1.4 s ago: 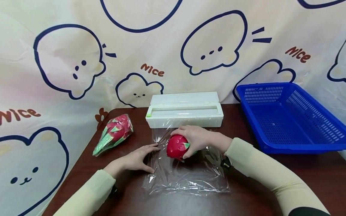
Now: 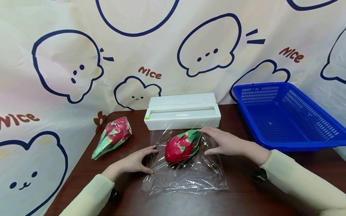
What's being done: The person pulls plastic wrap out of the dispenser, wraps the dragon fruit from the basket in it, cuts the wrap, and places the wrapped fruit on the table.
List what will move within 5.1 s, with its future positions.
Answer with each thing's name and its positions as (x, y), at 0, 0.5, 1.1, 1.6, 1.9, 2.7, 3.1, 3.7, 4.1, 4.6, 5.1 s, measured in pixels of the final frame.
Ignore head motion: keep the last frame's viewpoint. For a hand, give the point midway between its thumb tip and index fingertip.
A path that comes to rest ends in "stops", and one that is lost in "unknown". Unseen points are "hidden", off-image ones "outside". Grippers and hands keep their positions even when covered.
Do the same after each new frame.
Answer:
clear plastic wrap sheet: (185, 163) (185, 163) (185, 163) (184, 163) (183, 163) (183, 151) (183, 144) stops
left hand: (153, 162) (148, 158) (149, 191) (147, 200) (145, 195) (141, 166) (144, 148) (165, 132) (174, 132) stops
right hand: (197, 142) (211, 154) (216, 187) (220, 190) (220, 183) (217, 153) (211, 139) (192, 127) (185, 127) (182, 130) (190, 127)

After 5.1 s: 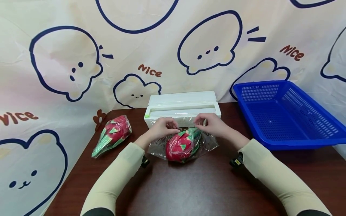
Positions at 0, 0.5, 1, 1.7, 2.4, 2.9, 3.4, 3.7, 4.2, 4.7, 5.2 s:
left hand: (176, 131) (177, 132) (177, 132) (170, 126) (174, 151) (173, 150) (174, 155) (173, 149) (170, 139) (172, 135) (169, 135)
right hand: (191, 126) (185, 132) (181, 128) (182, 130) (186, 134) stops

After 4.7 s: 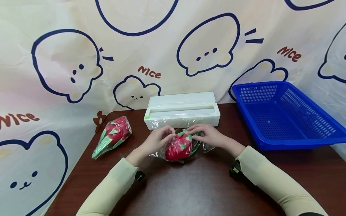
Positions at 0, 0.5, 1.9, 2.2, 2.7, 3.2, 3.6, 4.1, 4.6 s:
red and green dragon fruit: (182, 146) (181, 147) (181, 146) (180, 143) (179, 142) (180, 141) (180, 141) (181, 140) (179, 137)
clear plastic wrap sheet: (182, 143) (181, 144) (181, 144) (180, 142) (179, 141) (181, 140) (180, 140) (181, 139) (179, 137)
left hand: (171, 135) (169, 135) (172, 136) (171, 132) (162, 125) (172, 139) (174, 140) (173, 138) (170, 132)
right hand: (185, 136) (186, 135) (181, 137) (180, 134) (179, 133) (179, 133) (185, 132) (189, 137) (188, 134)

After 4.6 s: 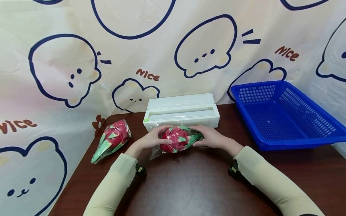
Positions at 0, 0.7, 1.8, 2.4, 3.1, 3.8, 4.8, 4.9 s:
left hand: (170, 134) (165, 129) (172, 135) (171, 137) (171, 137) (170, 136) (152, 149) (152, 149)
right hand: (187, 136) (187, 134) (200, 143) (194, 129) (189, 132) (186, 130) (181, 134) (182, 134)

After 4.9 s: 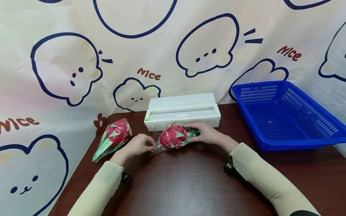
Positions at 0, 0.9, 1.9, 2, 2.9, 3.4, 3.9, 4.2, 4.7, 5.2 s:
left hand: (152, 148) (155, 138) (158, 132) (159, 132) (163, 135) (162, 135) (156, 131) (148, 124) (147, 115) (147, 117)
right hand: (183, 134) (183, 134) (183, 135) (184, 134) (189, 134) (190, 132) (186, 125) (183, 116) (176, 106) (165, 108)

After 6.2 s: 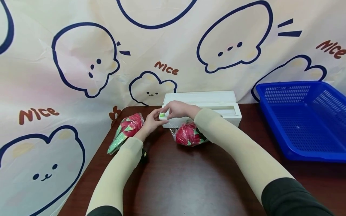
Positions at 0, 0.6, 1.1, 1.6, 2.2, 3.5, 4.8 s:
small green slide cutter: (163, 115) (162, 115) (164, 115) (170, 115) (175, 115) (199, 116) (220, 116)
right hand: (161, 116) (158, 116) (161, 116) (166, 116) (171, 116) (195, 116) (216, 115)

